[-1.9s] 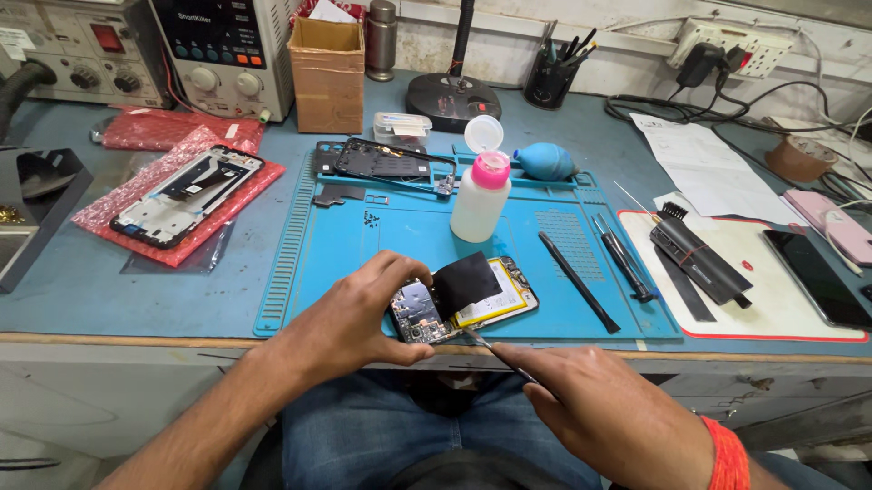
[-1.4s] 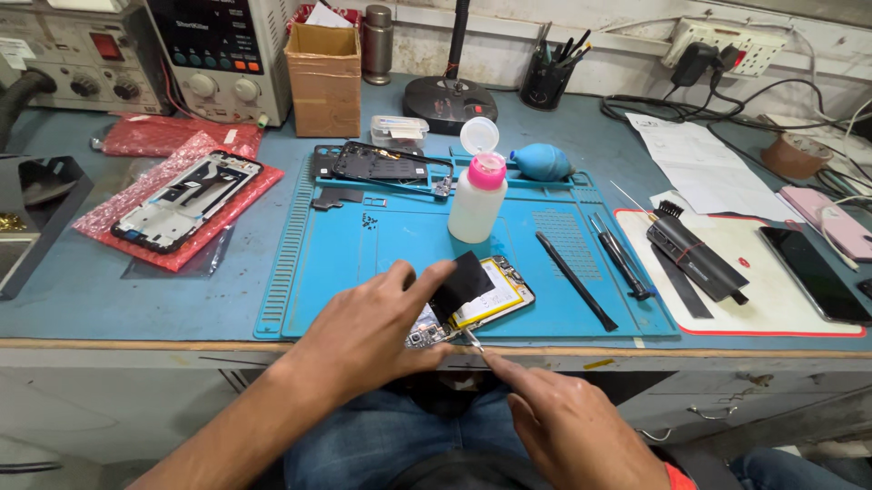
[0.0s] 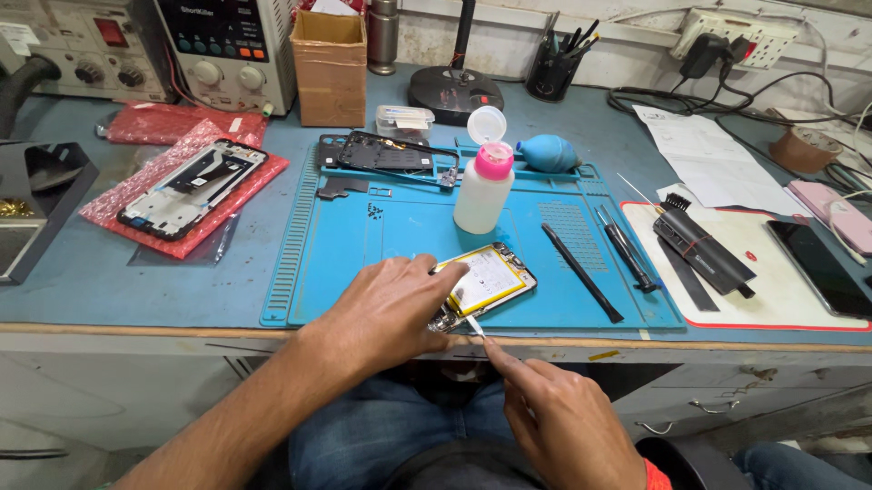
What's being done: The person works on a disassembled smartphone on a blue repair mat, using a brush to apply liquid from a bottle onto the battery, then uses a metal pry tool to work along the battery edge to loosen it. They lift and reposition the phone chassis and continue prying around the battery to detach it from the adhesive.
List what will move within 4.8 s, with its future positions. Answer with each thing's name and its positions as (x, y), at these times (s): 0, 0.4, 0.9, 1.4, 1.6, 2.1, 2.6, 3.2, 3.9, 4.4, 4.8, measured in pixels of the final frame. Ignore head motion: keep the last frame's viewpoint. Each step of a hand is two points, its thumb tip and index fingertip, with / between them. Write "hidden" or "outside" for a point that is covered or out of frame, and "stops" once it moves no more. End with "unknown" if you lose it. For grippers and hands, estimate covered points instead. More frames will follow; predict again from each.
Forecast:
metal pry tool: (488, 343) (486, 344) (498, 335) (487, 342) (487, 341) (489, 342) (512, 356) (522, 404) (510, 403) (489, 410) (485, 418)
left hand: (442, 347)/(458, 264) (441, 344)/(463, 258) (444, 348)/(471, 266) (441, 342)/(461, 268) (440, 340)/(462, 265) (442, 342)/(461, 270) (438, 342)/(470, 264) (448, 336)/(470, 280) (455, 319)/(472, 279) (457, 317)/(472, 274) (457, 327)/(472, 269)
right hand: (510, 403)/(485, 339) (506, 403)/(483, 340) (529, 377)/(491, 323) (508, 400)/(483, 327) (504, 400)/(482, 331) (503, 402)/(485, 336) (533, 377)/(499, 359) (495, 379)/(478, 351) (490, 374)/(477, 345) (475, 381)/(462, 347) (473, 382)/(459, 344)

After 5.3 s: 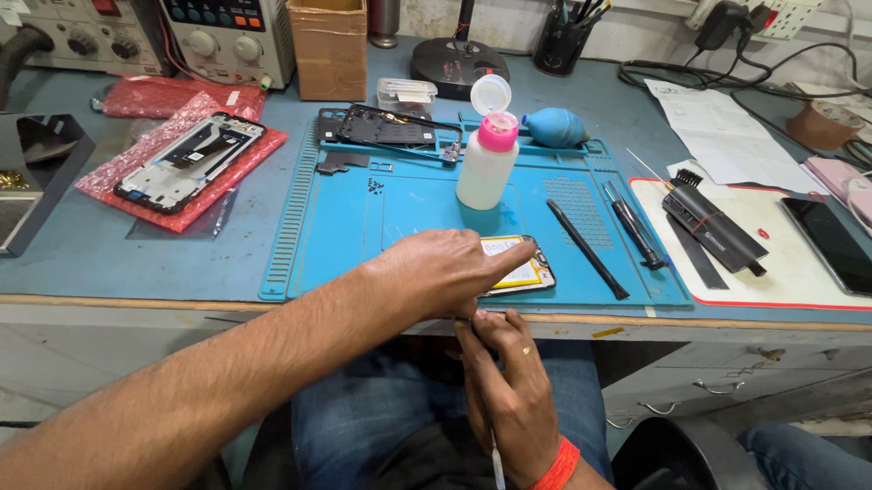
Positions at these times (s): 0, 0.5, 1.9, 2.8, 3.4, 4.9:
metal pry tool: (481, 403) (479, 397) (530, 372) (575, 247) (564, 232) (527, 217)
left hand: (474, 314)/(526, 242) (472, 306)/(528, 241) (448, 313)/(483, 261) (449, 313)/(494, 251) (447, 312)/(482, 254) (453, 309)/(492, 244)
right hand: (473, 360)/(462, 321) (474, 357)/(461, 321) (499, 353)/(495, 329) (551, 264)/(556, 257) (532, 260)/(542, 251) (512, 251)/(517, 247)

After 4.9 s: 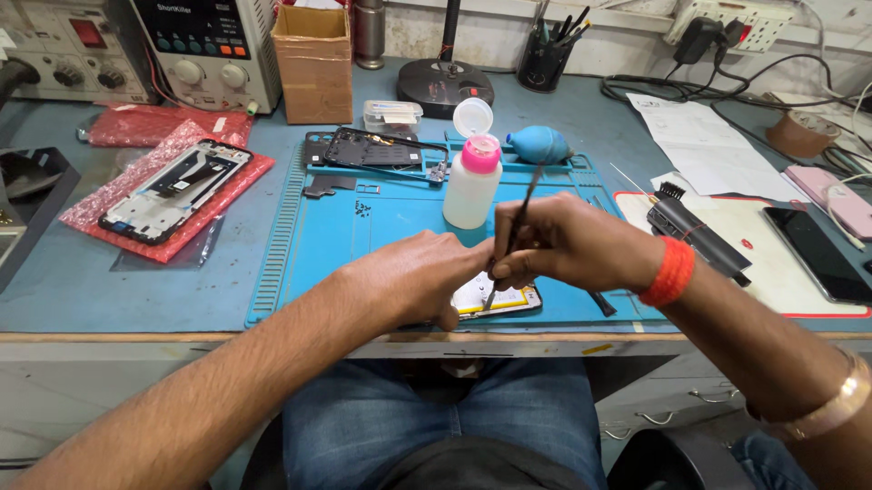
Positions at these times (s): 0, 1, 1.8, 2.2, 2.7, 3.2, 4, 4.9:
metal pry tool: (514, 234) (556, 262) (510, 262) (533, 377) (517, 332) (502, 403) (481, 406) (476, 414)
left hand: (444, 327)/(481, 261) (448, 322)/(469, 262) (443, 298)/(465, 248) (445, 312)/(475, 260) (447, 316)/(470, 258) (444, 317)/(469, 275) (445, 317)/(471, 276) (451, 319)/(503, 265)
right hand: (500, 269)/(505, 265) (524, 289)/(528, 279) (488, 293)/(489, 287) (510, 361)/(498, 348) (505, 312)/(498, 305) (493, 379)/(469, 359) (469, 396)/(452, 364) (465, 401)/(450, 365)

